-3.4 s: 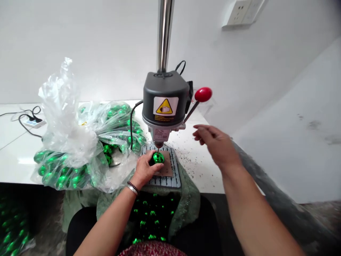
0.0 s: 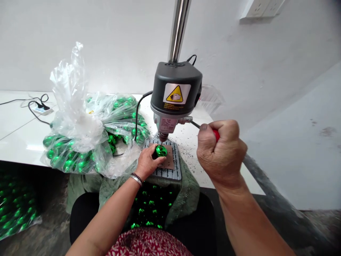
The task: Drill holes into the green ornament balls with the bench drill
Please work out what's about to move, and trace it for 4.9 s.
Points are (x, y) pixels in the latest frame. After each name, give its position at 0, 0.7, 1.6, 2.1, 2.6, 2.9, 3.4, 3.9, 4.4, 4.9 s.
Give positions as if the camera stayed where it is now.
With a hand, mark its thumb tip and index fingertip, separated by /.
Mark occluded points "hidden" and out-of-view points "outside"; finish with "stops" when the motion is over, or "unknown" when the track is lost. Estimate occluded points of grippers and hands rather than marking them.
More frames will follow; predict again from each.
drill feed lever with red knob: (212, 133) (213, 133) (225, 106) (224, 106) (223, 105) (223, 105) (221, 104) (220, 104) (222, 112) (218, 131)
green ornament ball: hidden hidden hidden (123, 144) (150, 156) (144, 150) (154, 149) (159, 150) stops
left hand: (164, 158)/(161, 146) (165, 158)/(161, 148) (126, 140)/(126, 141) (126, 141)/(125, 138) (153, 162)/(149, 148) (145, 151)/(146, 144) (158, 149)/(156, 145) (164, 155)/(162, 146) (166, 157)/(164, 146) (165, 157)/(164, 148)
right hand: (203, 125)/(205, 132) (203, 126)/(205, 131) (212, 96)/(213, 106) (211, 97)/(215, 106) (211, 94)/(214, 104) (213, 94)/(215, 104) (212, 93)/(217, 104) (212, 93)/(216, 104) (212, 102)/(214, 110) (207, 121)/(210, 127)

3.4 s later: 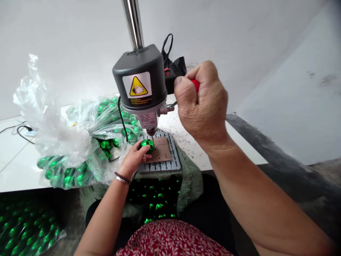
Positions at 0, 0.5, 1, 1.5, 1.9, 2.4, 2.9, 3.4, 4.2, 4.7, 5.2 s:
drill feed lever with red knob: (192, 86) (191, 87) (194, 95) (194, 116) (192, 125) (189, 136) (191, 80) (195, 79) (194, 78) stops
green ornament ball: (148, 146) (153, 146) (154, 146) (155, 147) (155, 147) (155, 147) (153, 159) hidden hidden hidden hidden
green ornament ball: hidden hidden hidden hidden hidden hidden hidden (115, 145) (131, 156) (147, 152) (151, 147)
left hand: (150, 146)/(149, 142) (158, 150)/(155, 141) (160, 151)/(157, 141) (160, 152)/(158, 143) (159, 152)/(157, 143) (159, 152)/(157, 142) (157, 166)/(155, 154) (117, 146)/(115, 143) (134, 160)/(128, 148) (151, 156)/(145, 146) (154, 151)/(151, 142)
right hand: (178, 77)/(186, 88) (177, 77)/(186, 88) (180, 87)/(185, 95) (181, 109)/(187, 114) (181, 120)/(185, 122) (179, 134)/(181, 134) (175, 71)/(183, 81) (180, 72)/(182, 80) (178, 71)/(183, 81) (175, 70)/(186, 80) (174, 69)/(187, 79)

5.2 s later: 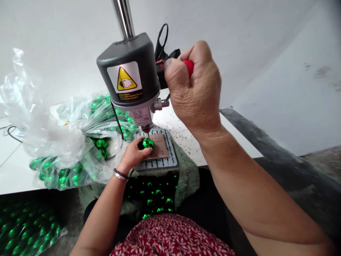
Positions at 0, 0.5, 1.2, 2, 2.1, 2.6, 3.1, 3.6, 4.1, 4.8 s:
drill feed lever with red knob: (185, 69) (185, 68) (186, 69) (189, 95) (189, 100) (188, 112) (181, 138) (186, 60) (187, 63) (185, 65)
green ornament ball: (148, 144) (145, 143) (152, 143) (151, 144) (151, 144) (151, 144) (151, 144) (148, 160) hidden hidden
left hand: (150, 149)/(148, 139) (148, 145)/(147, 139) (156, 149)/(152, 137) (156, 150)/(153, 138) (156, 150)/(153, 138) (156, 150)/(153, 139) (156, 150)/(153, 140) (153, 171)/(151, 155) (116, 139)/(119, 134) (115, 154)/(120, 145)
right hand: (166, 60)/(181, 70) (165, 60)/(181, 70) (167, 62)/(182, 70) (173, 89)/(180, 95) (174, 94)/(180, 99) (174, 106)/(180, 111) (173, 130)/(176, 131) (170, 56)/(178, 71) (169, 58)/(174, 72) (164, 62)/(173, 72)

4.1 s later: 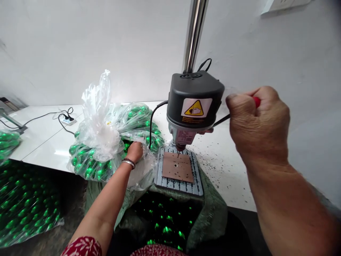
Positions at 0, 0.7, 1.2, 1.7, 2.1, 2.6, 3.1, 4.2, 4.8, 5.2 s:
drill feed lever with red knob: (253, 103) (251, 104) (247, 104) (252, 104) (253, 103) (254, 103) (255, 105) (255, 105) (251, 144) (246, 151)
green ornament ball: hidden (137, 153) (135, 155) (164, 162) (169, 160) (174, 162) (173, 159) (177, 163) stops
left hand: (141, 147)/(144, 143) (138, 160)/(143, 153) (138, 163)/(137, 149) (163, 161)/(164, 155) (173, 164)/(166, 154) (177, 169)/(175, 154) (177, 161)/(176, 155) (180, 170)/(178, 155) stops
right hand: (233, 95)/(234, 107) (229, 97)/(232, 106) (229, 96)/(233, 106) (233, 93)/(238, 107) (238, 92)/(242, 107) (238, 92)/(244, 106) (236, 94)/(245, 107) (236, 95)/(244, 108) (234, 134)/(240, 140) (232, 143)/(236, 148)

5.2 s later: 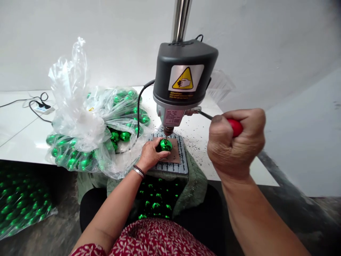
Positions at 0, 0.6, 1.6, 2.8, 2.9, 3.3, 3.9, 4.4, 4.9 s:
drill feed lever with red knob: (231, 127) (218, 143) (245, 84) (244, 84) (242, 84) (241, 68) (241, 69) (242, 102) (231, 127)
green ornament ball: hidden hidden (127, 135) (157, 147) (158, 145) (159, 144) (165, 144) stops
left hand: (169, 153)/(166, 141) (169, 153)/(166, 141) (128, 139)/(128, 135) (162, 150)/(159, 141) (163, 149)/(160, 140) (164, 148)/(161, 138) (170, 152)/(167, 139) stops
right hand: (218, 119)/(221, 125) (211, 134)/(212, 136) (224, 76)/(227, 85) (224, 75)/(231, 85) (223, 75)/(230, 85) (223, 60)/(236, 76) (225, 60)/(234, 77) (225, 93)/(230, 101) (217, 117)/(220, 123)

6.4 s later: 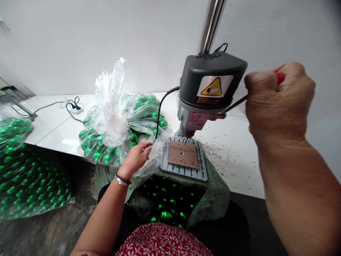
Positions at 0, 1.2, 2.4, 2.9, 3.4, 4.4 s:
drill feed lever with red knob: (276, 80) (274, 77) (278, 77) (277, 74) (270, 67) (268, 66)
green ornament ball: hidden (164, 149) (171, 144) (175, 147) stops
left hand: (150, 148)/(153, 145) (165, 151)/(166, 146) (175, 143)/(171, 139) (179, 149)/(174, 143) (182, 148)/(176, 141) (181, 146)/(178, 143)
right hand: (257, 72)/(255, 89) (259, 67)/(260, 84) (259, 67)/(265, 83) (258, 64)/(270, 79) (258, 54)/(264, 72) (258, 55)/(253, 70)

